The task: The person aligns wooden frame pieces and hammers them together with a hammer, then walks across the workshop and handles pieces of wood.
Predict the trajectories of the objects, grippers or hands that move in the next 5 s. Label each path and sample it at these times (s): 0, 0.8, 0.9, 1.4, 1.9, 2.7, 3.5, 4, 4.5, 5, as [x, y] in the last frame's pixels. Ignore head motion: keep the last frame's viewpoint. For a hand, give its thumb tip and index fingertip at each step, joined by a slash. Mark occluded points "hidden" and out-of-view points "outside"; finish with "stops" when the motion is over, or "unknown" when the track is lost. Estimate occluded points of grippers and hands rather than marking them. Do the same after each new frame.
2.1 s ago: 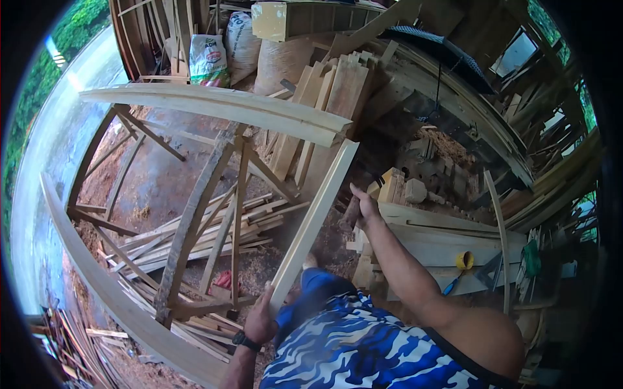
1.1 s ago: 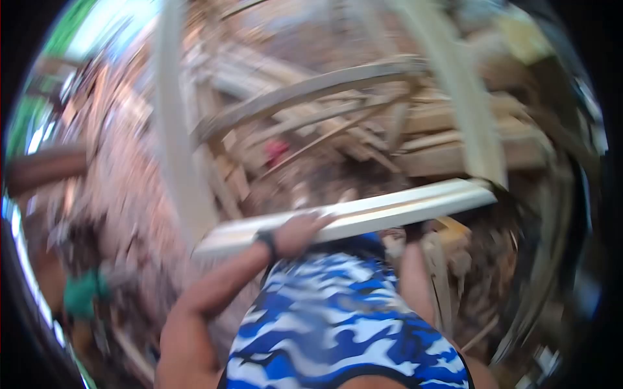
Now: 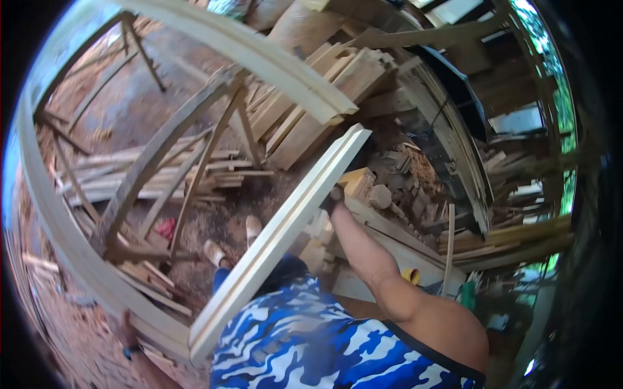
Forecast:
claw hammer with wooden handle: [336, 194] [326, 188] [325, 189] [334, 196] [349, 175] [362, 174] [344, 176] [351, 176] [366, 178] [374, 105]
short grooved wooden frame piece: [277, 236] [275, 223] [279, 219] [272, 217] [280, 207] [281, 202] [282, 209] [281, 207] [279, 208] [288, 193]
long grooved wooden frame piece: [56, 229] [46, 208] [48, 208] [48, 205] [51, 200] stops
left hand: [124, 307]/[108, 296] [127, 313]/[113, 303] [124, 313]/[112, 304] [124, 298]/[100, 287] [261, 272]/[246, 240] [259, 276]/[243, 244] [257, 277]/[239, 244] [253, 280]/[240, 245] [251, 276]/[240, 246] [289, 207]/[283, 173]
right hand: [328, 176]/[318, 171] [323, 166]/[312, 163] [321, 164]/[310, 161] [332, 187]/[326, 189] [337, 166]/[342, 171] [350, 172]/[354, 176] [334, 176]/[336, 181] [342, 178]/[346, 184] [356, 181]/[360, 183] [379, 117]/[382, 109]

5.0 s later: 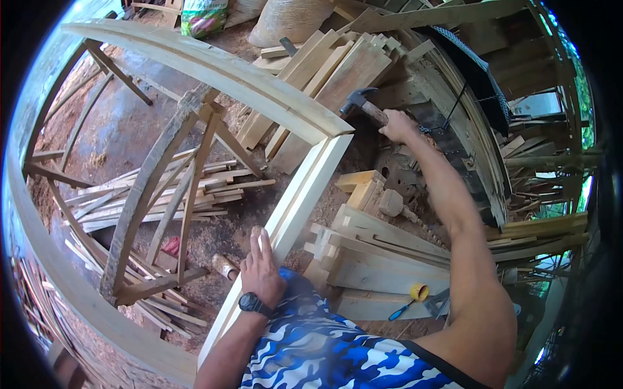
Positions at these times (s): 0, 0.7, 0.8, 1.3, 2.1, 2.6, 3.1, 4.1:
claw hammer with wooden handle: [375, 113] [357, 114] [361, 114] [366, 103] [399, 203] [386, 282] [367, 287] hidden
short grooved wooden frame piece: [273, 243] [280, 237] [281, 237] [282, 237] [270, 242] [269, 249] [220, 332] [220, 332]
left hand: [272, 263]/[261, 229] [273, 267]/[267, 235] [273, 267]/[267, 235] [272, 264]/[267, 234] [272, 265]/[268, 234] [281, 262]/[263, 238] outside outside/[281, 387]
right hand: [382, 128]/[385, 117] [375, 122]/[373, 116] [378, 123]/[376, 117] [378, 116]/[377, 111] [388, 199]/[392, 198] [382, 292]/[389, 288] [348, 290]/[365, 279] [178, 387]/[165, 377]

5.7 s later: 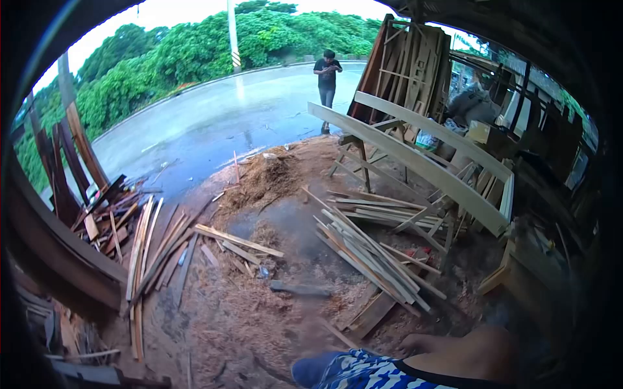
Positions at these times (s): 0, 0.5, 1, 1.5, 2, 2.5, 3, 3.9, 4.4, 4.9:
left hand: [251, 386]/[241, 380] [218, 347]/[216, 338] [190, 306]/[193, 301] [182, 308]/[186, 304] [221, 324]/[222, 321] [237, 321]/[240, 318] [243, 318]/[245, 316] [243, 318]/[246, 316] [242, 318]/[242, 314] [240, 317]/[240, 313]
right hand: [387, 347]/[390, 349] [301, 333]/[305, 334] [222, 339]/[225, 339] [173, 340]/[174, 341] [214, 332]/[216, 333] [240, 326]/[244, 329] [250, 331]/[253, 333] stops

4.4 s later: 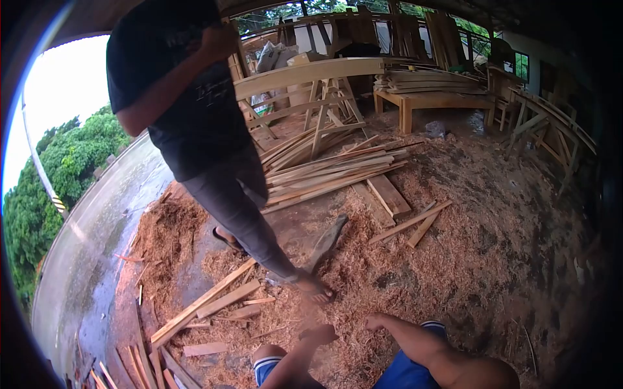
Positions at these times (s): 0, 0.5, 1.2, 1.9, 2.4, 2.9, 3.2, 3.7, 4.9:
left hand: [337, 334]/[329, 334] [336, 334]/[327, 334] [335, 333]/[327, 334] [335, 332]/[328, 331] [337, 330]/[330, 330] [337, 332]/[332, 329] [337, 330]/[331, 330] [344, 335]/[332, 336] [348, 338]/[348, 335]
right hand: [366, 328]/[366, 329] [364, 328]/[366, 327] [363, 325]/[368, 327] [364, 326]/[369, 328] [365, 327]/[369, 327] [365, 328]/[368, 328] [364, 327]/[366, 328] [362, 328]/[364, 328] [344, 334]/[343, 333]

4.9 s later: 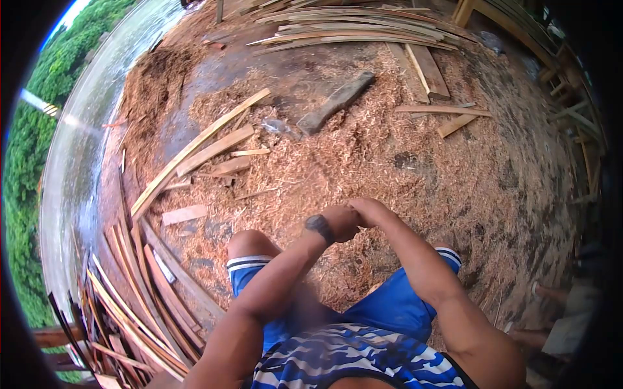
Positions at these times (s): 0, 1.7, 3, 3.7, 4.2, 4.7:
left hand: [354, 227]/[354, 222] [278, 319]/[260, 311] [115, 48]/[129, 40] [123, 33]/[124, 44] [148, 19]/[152, 22] outside
right hand: [348, 217]/[347, 215] [476, 346]/[476, 346] outside outside outside outside

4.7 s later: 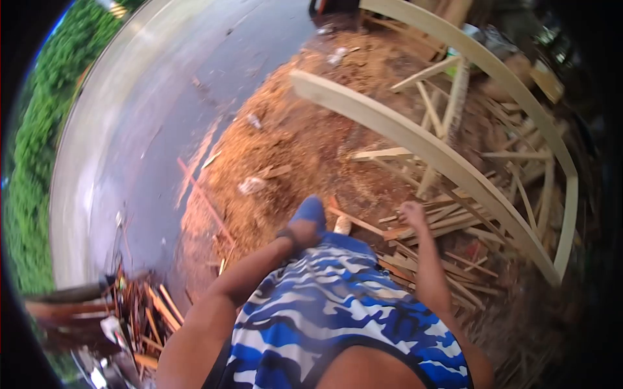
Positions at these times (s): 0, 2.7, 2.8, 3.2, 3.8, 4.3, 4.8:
left hand: [319, 235]/[312, 231] [341, 11]/[342, 12] [349, 8]/[349, 11] [389, 5]/[388, 7] [432, 15]/[427, 15] [464, 35]/[461, 35] [505, 57]/[507, 61]
right hand: [402, 203]/[401, 205] outside outside outside [466, 11]/[471, 18] [489, 29]/[494, 37] [515, 60]/[517, 67]

